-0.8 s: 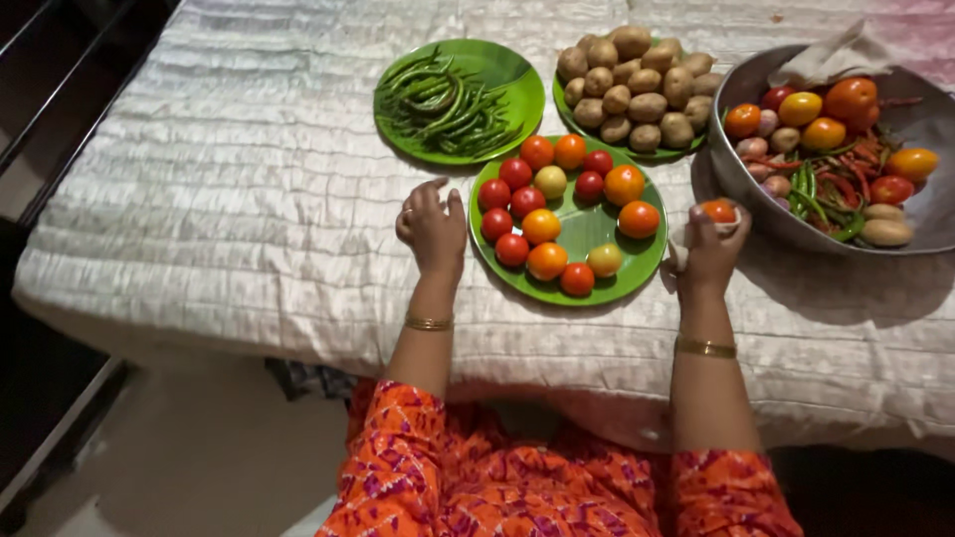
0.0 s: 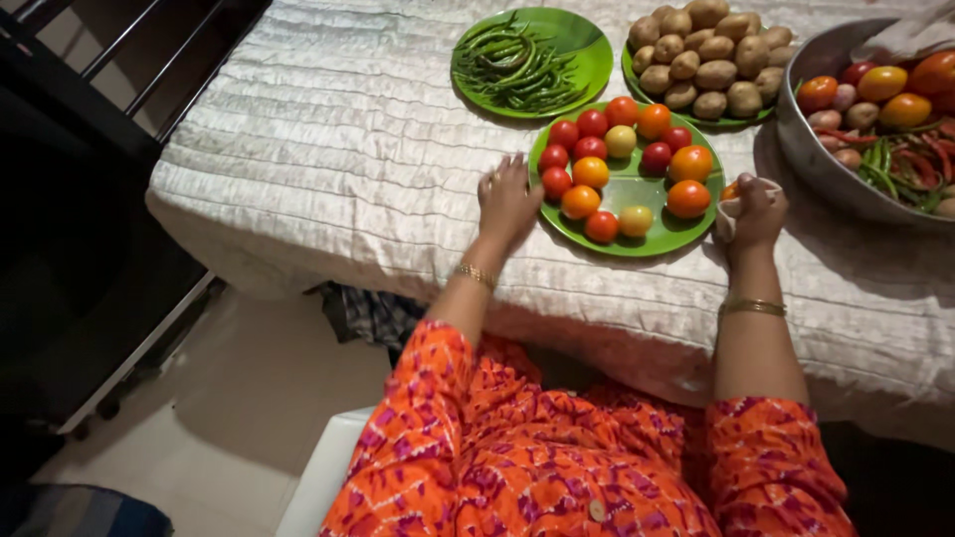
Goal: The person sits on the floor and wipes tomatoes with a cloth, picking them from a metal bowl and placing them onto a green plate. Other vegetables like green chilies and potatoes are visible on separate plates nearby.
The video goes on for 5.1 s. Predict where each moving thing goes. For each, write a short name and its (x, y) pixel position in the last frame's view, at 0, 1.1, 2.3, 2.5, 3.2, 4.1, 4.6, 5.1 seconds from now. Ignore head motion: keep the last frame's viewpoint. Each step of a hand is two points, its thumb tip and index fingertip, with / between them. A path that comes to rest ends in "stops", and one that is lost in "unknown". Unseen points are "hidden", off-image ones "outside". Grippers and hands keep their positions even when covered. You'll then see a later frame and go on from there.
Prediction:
orange-red tomato: (733, 192) (758, 231) (701, 281) (701, 281) (690, 287) (696, 286) (683, 295) (690, 287)
small white wiping cloth: (730, 212) (747, 259) (696, 307) (696, 307) hidden hidden hidden hidden
left hand: (540, 188)/(527, 163) (543, 185)/(530, 161) (704, 327)/(701, 268) (703, 325)/(702, 270) (700, 325)/(696, 250) (696, 309)/(705, 262) (697, 315)/(703, 263) (691, 306)/(700, 245)
right hand: (745, 172)/(741, 177) (790, 207)/(786, 211) (740, 257)/(698, 260) (747, 261)/(706, 262) (731, 255)/(697, 264) (733, 263)/(699, 261) (714, 254)/(697, 274) (720, 252)/(698, 265)

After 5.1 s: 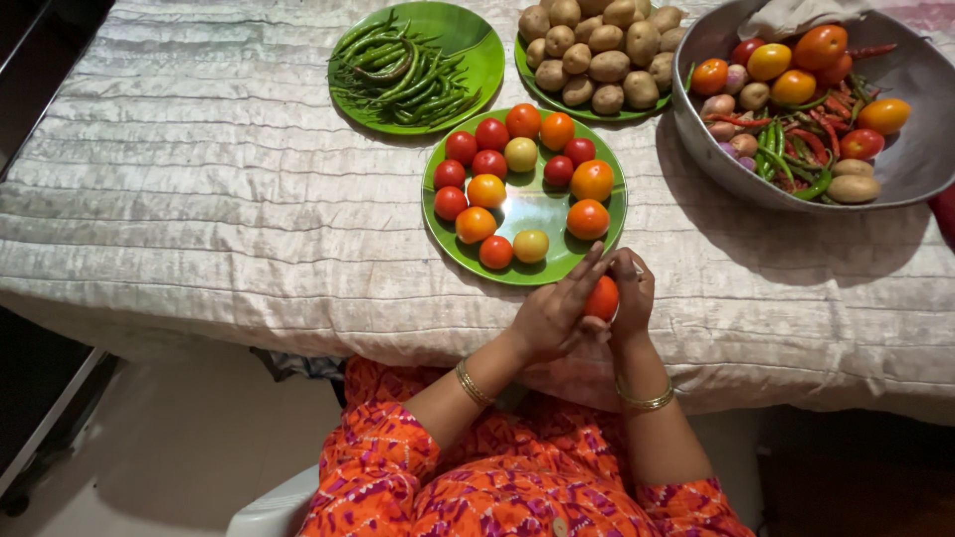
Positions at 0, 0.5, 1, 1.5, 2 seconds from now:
orange-red tomato: (601, 298) (594, 280) (618, 288) (619, 296) (612, 312)
small white wiping cloth: hidden hidden (625, 317) (644, 309) (638, 298)
left hand: (605, 321)/(601, 258) (605, 317)/(616, 285) (609, 313)/(608, 282) (621, 332)/(598, 281) (622, 343)/(613, 283)
right hand: (626, 254)/(608, 270) (629, 264)/(599, 264) (653, 246)/(631, 260) (671, 246)/(643, 260) (668, 246)/(641, 261)

